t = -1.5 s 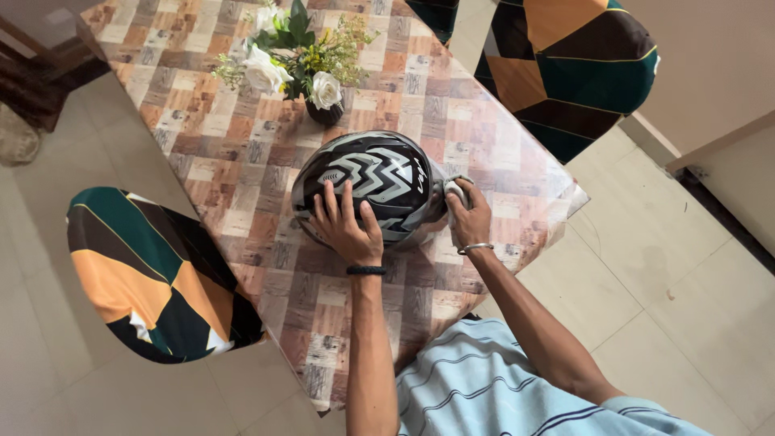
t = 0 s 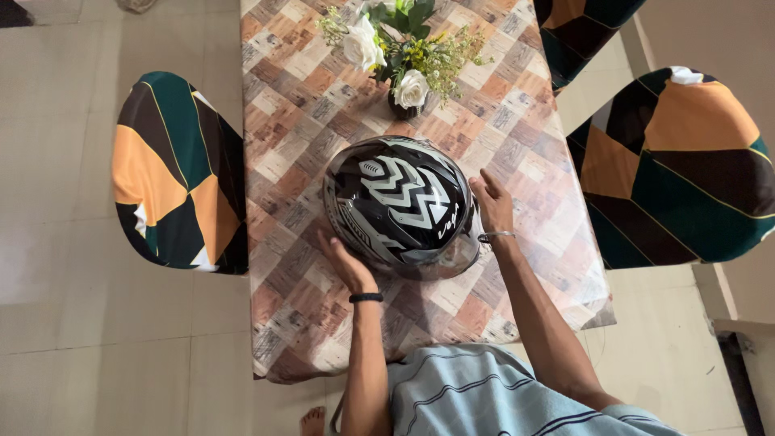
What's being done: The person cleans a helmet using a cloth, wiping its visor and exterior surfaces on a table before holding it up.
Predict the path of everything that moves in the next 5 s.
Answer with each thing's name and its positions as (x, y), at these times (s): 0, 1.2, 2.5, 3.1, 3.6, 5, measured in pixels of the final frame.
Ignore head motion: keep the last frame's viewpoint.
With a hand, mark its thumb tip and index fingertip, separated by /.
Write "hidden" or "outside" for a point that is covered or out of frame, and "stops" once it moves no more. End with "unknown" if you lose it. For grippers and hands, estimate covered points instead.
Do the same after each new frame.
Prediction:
black and grey patterned helmet: (400, 206) (391, 229) (294, 295) (234, 337) (176, 406) outside
left hand: (332, 241)/(316, 231) (327, 264)/(327, 250) (224, 356)/(222, 339) (165, 430)/(166, 407) outside outside
right hand: (474, 181)/(482, 172) (453, 191)/(439, 184) (352, 238)/(337, 236) (283, 257)/(270, 260) (208, 312)/(196, 305) (95, 384)/(113, 382)

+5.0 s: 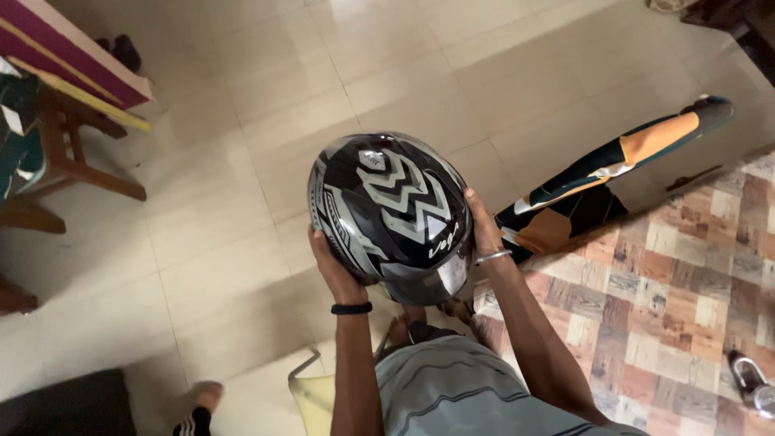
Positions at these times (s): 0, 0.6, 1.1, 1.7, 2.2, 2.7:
black and grey patterned helmet: (390, 218) (359, 207) (315, 185) (307, 175) stops
left hand: (316, 233)/(316, 217) (284, 229)/(281, 217) (234, 207)/(233, 197) (226, 200)/(225, 192) (228, 203)/(225, 195) (249, 213)/(223, 209)
right hand: (472, 192)/(461, 193) (434, 171)/(416, 164) (386, 144)/(370, 139) (375, 127)/(358, 124) (372, 122)/(355, 121) (365, 126)/(353, 130)

